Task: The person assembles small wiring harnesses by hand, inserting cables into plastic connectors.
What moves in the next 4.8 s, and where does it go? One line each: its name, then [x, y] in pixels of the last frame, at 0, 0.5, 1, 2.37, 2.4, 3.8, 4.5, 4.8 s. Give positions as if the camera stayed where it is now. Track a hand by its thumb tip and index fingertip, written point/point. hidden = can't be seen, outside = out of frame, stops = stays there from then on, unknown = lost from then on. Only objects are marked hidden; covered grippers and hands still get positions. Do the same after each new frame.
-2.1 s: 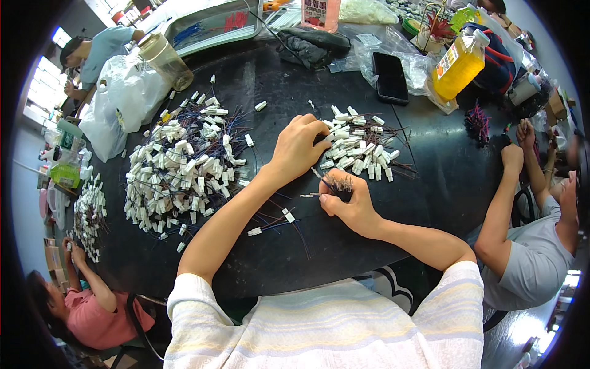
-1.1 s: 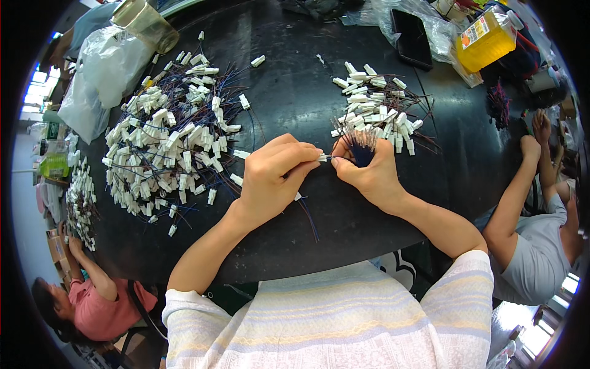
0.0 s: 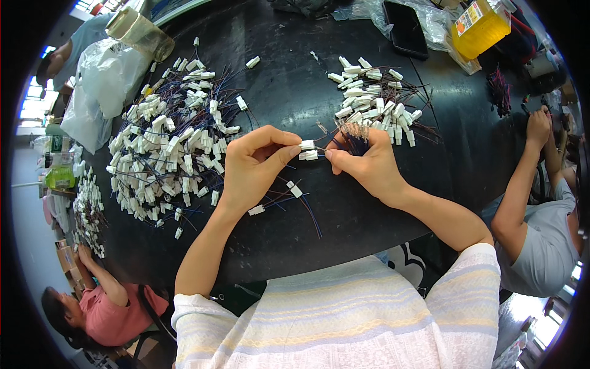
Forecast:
bundle of blue wires: [356, 142] [357, 140] [347, 145] [355, 131] [355, 130] [363, 133] [361, 138] [359, 139]
white connector with wire: [309, 156] [320, 155] [303, 170] [315, 151] [316, 150] hidden hidden hidden
white connector with wire: [307, 145] [321, 150] [310, 159] [319, 146] [319, 145] hidden hidden hidden
white connector with wire: hidden hidden [336, 76] [308, 143] [309, 142] hidden hidden hidden
white connector with wire: hidden hidden hidden [303, 127] [303, 127] [303, 127] [303, 144] [303, 148]
left hand: [296, 148]/[297, 143] [306, 159]/[310, 153] [331, 81]/[340, 66] [296, 149]/[298, 140] [296, 149]/[298, 140] [184, 108]/[178, 95] [296, 150]/[302, 144] [295, 154]/[302, 146]
right hand: [331, 156]/[333, 156] [333, 153]/[333, 155] [328, 154]/[331, 161] [331, 142]/[334, 143] [330, 141]/[334, 143] [341, 138]/[337, 141] [333, 146]/[335, 145] [334, 151]/[337, 150]

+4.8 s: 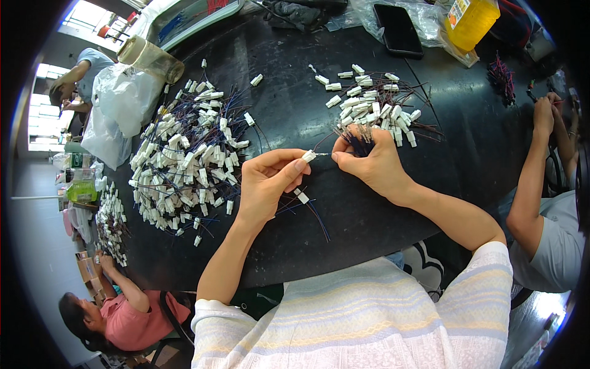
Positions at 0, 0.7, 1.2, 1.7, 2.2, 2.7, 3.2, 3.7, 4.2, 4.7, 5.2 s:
bundle of blue wires: [360, 144] [354, 147] [361, 146] [345, 150] [344, 149] [353, 145] [354, 146] [338, 150] [345, 143] [350, 147] [351, 148]
white connector with wire: [309, 156] [315, 162] [315, 167] hidden hidden hidden hidden hidden hidden hidden hidden
white connector with wire: [322, 79] [322, 79] [322, 79] [322, 79] [317, 87] [295, 153] [312, 161] [303, 165] [306, 155] [304, 163] [304, 167]
white connector with wire: [333, 87] [333, 87] [333, 87] [333, 87] [333, 87] [333, 87] [333, 87] [333, 87] [311, 119] [296, 151] [315, 161]
left hand: [302, 162]/[308, 155] [310, 166]/[313, 159] [306, 168]/[310, 161] [132, 157]/[125, 143] [310, 88]/[317, 77] [288, 158]/[293, 146] [303, 167]/[308, 156] [280, 106]/[282, 95] [308, 125]/[310, 119] [298, 153]/[299, 143] [312, 166]/[314, 156]
right hand: [338, 157]/[341, 156] [330, 163]/[330, 161] [333, 162]/[334, 159] [333, 158]/[326, 160] [332, 152]/[320, 152] [329, 161]/[333, 158] [331, 160]/[333, 160] [324, 157]/[322, 163] [329, 147]/[322, 151] [326, 154]/[331, 157] [326, 162]/[331, 161]

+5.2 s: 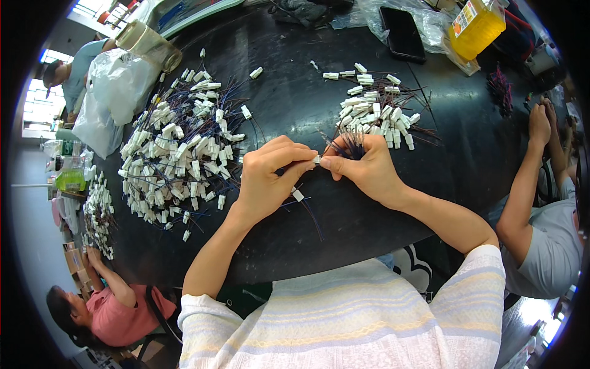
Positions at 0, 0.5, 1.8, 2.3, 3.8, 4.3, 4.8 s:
bundle of blue wires: [349, 149] [350, 150] [349, 144] [348, 143] [354, 144] [352, 142] [355, 135]
white connector with wire: [300, 165] [299, 168] [301, 164] hidden [289, 172] [284, 171] hidden
white connector with wire: [316, 160] [314, 159] [312, 158] hidden [311, 162] [306, 159] [311, 134]
white connector with wire: hidden [347, 101] [310, 151] [316, 157] [320, 162] [319, 159] [314, 137]
white connector with wire: hidden hidden hidden hidden [332, 113] [291, 136] [304, 146]
left hand: [308, 164]/[311, 155] [343, 103]/[344, 94] [297, 156]/[303, 148] [304, 162]/[310, 153] [323, 118]/[324, 111] [285, 141]/[287, 133] [293, 150]/[295, 147]
right hand: [323, 160]/[328, 160] [330, 155]/[334, 161] [320, 161]/[325, 160] [327, 157]/[329, 156] [333, 158]/[333, 161] [331, 153]/[333, 155] [332, 145]/[330, 140]

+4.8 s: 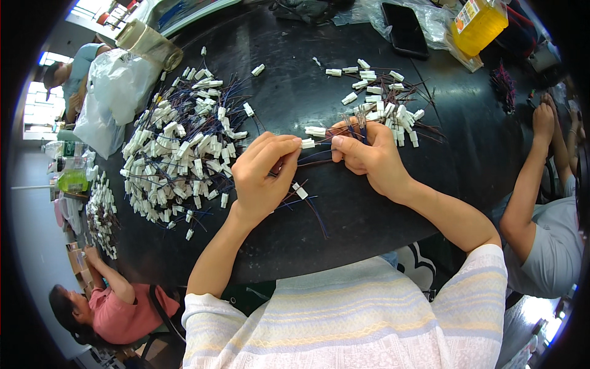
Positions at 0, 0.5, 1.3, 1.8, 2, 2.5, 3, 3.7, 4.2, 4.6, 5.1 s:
bundle of blue wires: [358, 132] [352, 138] [352, 135] [417, 85] [409, 91] [365, 137] [362, 144] [363, 134] [367, 136] [365, 139] [361, 138]
white connector with wire: [314, 130] [314, 138] [294, 155] hidden hidden hidden hidden hidden hidden hidden hidden
white connector with wire: [317, 134] [318, 141] [299, 145] hidden hidden hidden hidden hidden hidden hidden hidden
white connector with wire: hidden hidden hidden hidden [345, 98] [314, 144] [327, 155] [332, 148] [325, 152] [326, 154] hidden
white connector with wire: hidden hidden hidden hidden hidden hidden hidden [343, 123] [319, 137] [326, 144] [329, 149]
left hand: [296, 147]/[297, 144] [300, 152]/[304, 146] [313, 145]/[306, 139] [278, 94]/[275, 77] [347, 102]/[346, 89] [316, 147]/[318, 138] [322, 161]/[327, 149] [335, 121]/[340, 111] [318, 141]/[320, 134] [324, 149]/[327, 140] [325, 157]/[326, 146]
right hand: [335, 142]/[333, 137] [329, 150]/[328, 152] [330, 148]/[323, 149] [403, 85]/[388, 86] [387, 93]/[374, 89] [344, 148]/[350, 151] [338, 157]/[344, 156] [353, 143]/[345, 150] [345, 147]/[347, 147] stops

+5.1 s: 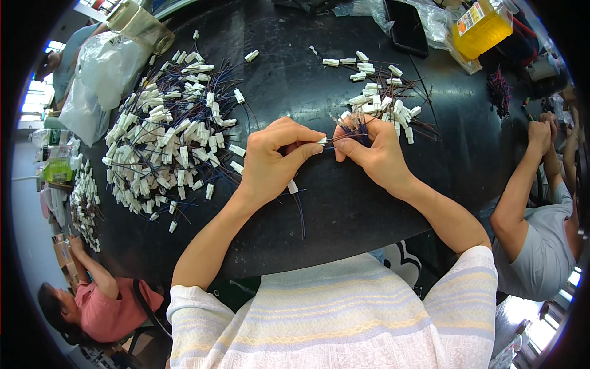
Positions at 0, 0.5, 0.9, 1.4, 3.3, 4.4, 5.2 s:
bundle of blue wires: [356, 131] [374, 117] [369, 110] [368, 125] [372, 131] [378, 120] [381, 113]
white connector with wire: [322, 141] [282, 113] hidden hidden hidden hidden hidden
white connector with wire: [330, 62] [330, 62] [341, 62] [315, 122] hidden hidden hidden
left hand: [318, 148]/[319, 137] [277, 124]/[278, 113] [331, 65]/[334, 54] [315, 126]/[315, 119] [309, 133]/[315, 131] [302, 129]/[306, 122] [327, 124]/[325, 116]
right hand: [337, 142]/[339, 142] [350, 121]/[346, 120] [357, 110]/[345, 116] [341, 131]/[347, 133] [343, 142]/[348, 141] [347, 130]/[349, 129] [360, 123]/[362, 125]

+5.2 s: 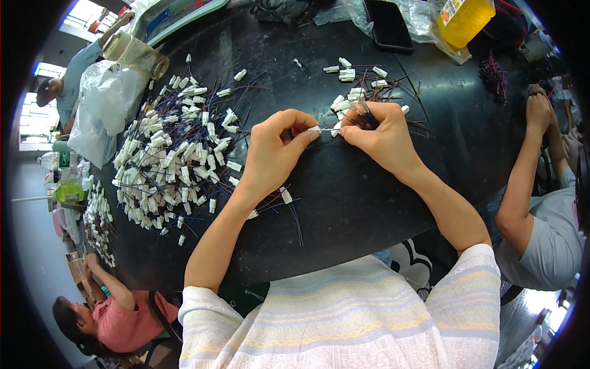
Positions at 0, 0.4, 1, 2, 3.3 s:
bundle of blue wires: [367, 117] [359, 127] [400, 76] [364, 119] [363, 108]
white connector with wire: [314, 130] [328, 136] hidden hidden hidden
white connector with wire: hidden hidden [341, 105] [326, 133] hidden
left hand: [316, 134]/[313, 126] [323, 143]/[323, 133] [338, 111]/[342, 98] [321, 140]/[321, 130] [318, 117]/[319, 109]
right hand: [347, 129]/[350, 131] [339, 137]/[341, 138] [383, 77]/[371, 83] [337, 136]/[341, 132] [347, 116]/[351, 113]

